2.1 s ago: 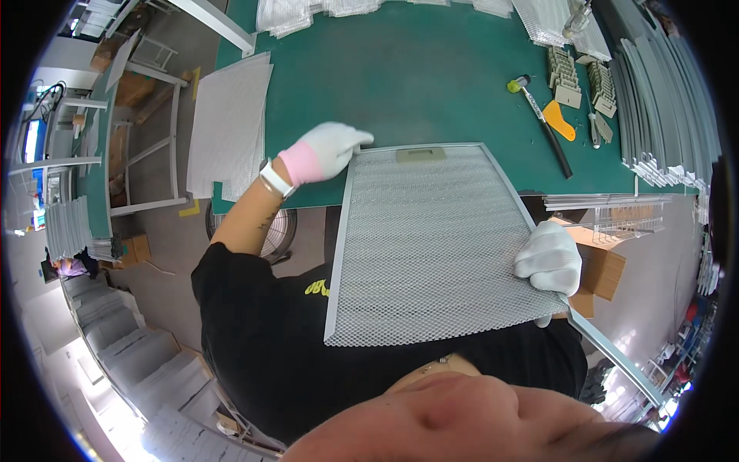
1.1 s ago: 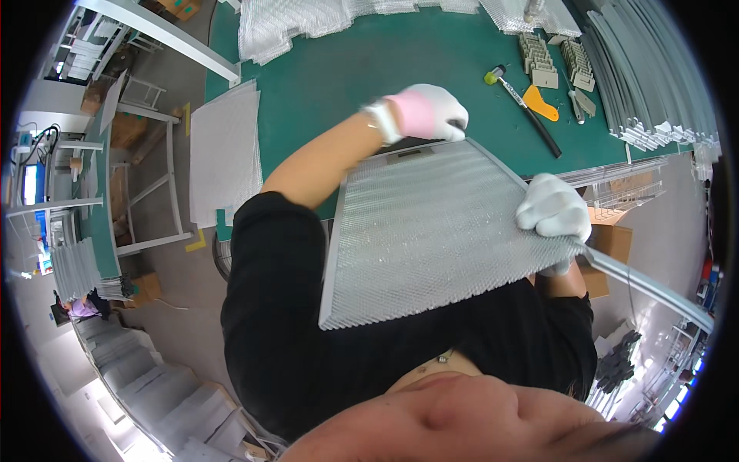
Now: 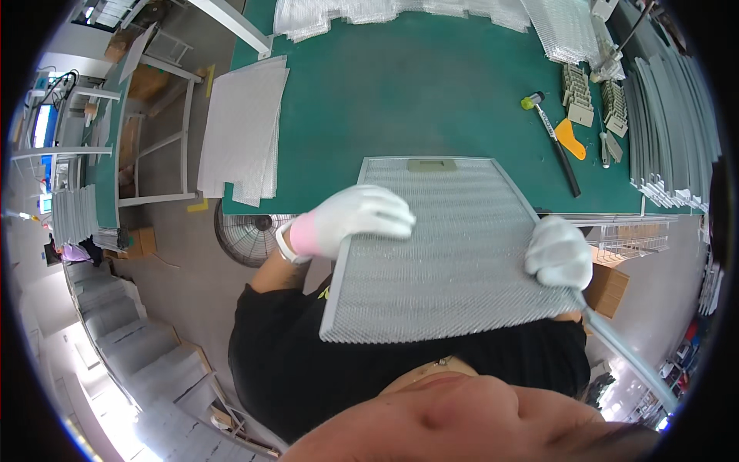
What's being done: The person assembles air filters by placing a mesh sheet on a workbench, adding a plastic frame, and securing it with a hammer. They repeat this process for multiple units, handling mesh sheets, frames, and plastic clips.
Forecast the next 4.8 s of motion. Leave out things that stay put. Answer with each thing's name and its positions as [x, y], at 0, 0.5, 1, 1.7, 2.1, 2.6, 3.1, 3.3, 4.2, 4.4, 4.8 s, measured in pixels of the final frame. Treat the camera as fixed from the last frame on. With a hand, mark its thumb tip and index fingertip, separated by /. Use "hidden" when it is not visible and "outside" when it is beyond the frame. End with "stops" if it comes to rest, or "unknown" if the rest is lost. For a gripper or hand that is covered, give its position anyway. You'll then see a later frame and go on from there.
metal mesh filter with aluminium frame: [439, 245] [436, 246] [436, 225] [441, 115] [448, 117] [447, 128] [425, 141] [423, 134] stops
left hand: [380, 248]/[400, 230] [383, 180]/[389, 164] [346, 275]/[345, 262] [334, 73]/[328, 63] [327, 77]/[322, 76] [339, 96]/[335, 78] [338, 88]/[285, 61] [327, 77]/[266, 58] [308, 67]/[283, 42] [297, 73]/[284, 48] [282, 80]/[272, 54]
right hand: [546, 283]/[555, 268] [536, 293]/[552, 277] [557, 268]/[559, 242] [582, 104]/[610, 48] [603, 101]/[597, 47] [581, 118]/[556, 81] [501, 113]/[457, 69] [496, 106]/[447, 65] [505, 97]/[449, 55] [510, 100]/[462, 58] [518, 113]/[494, 67]

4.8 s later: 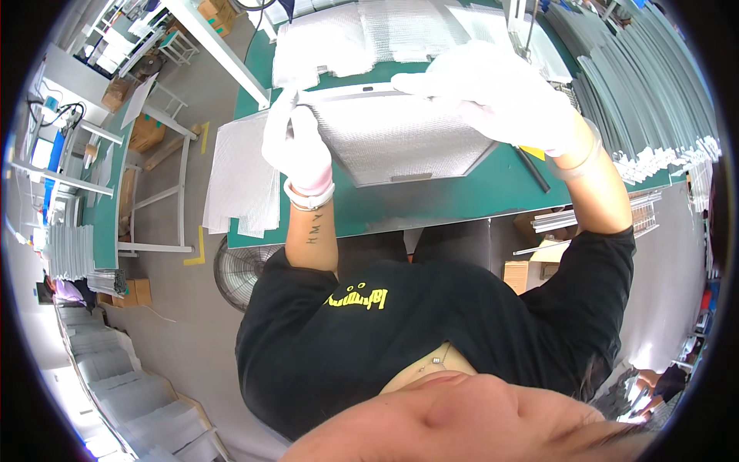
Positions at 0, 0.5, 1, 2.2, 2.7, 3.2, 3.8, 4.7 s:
metal mesh filter with aluminium frame: [398, 136] [403, 133] [402, 113] [368, 112] [364, 118] [363, 116] [368, 113] [361, 110]
mallet with yellow-green head and black handle: [527, 162] [527, 162] [514, 146] [558, 121] [506, 148] stops
suspended electric screwdriver with grey feeder: [531, 14] [531, 14] [531, 14] [531, 14] [531, 14] [495, 11] [481, 16] [500, 72]
left hand: [293, 110]/[286, 90] [317, 108]/[299, 86] [369, 85]/[389, 53] [477, 109]/[466, 66] [477, 123]/[473, 89] [480, 116]/[459, 115] [475, 120]/[472, 111] [475, 121]/[472, 103]
right hand: [465, 111]/[442, 82] [467, 100]/[442, 74] [523, 163]/[528, 149] [572, 158]/[561, 119] [542, 92]/[559, 58] unknown

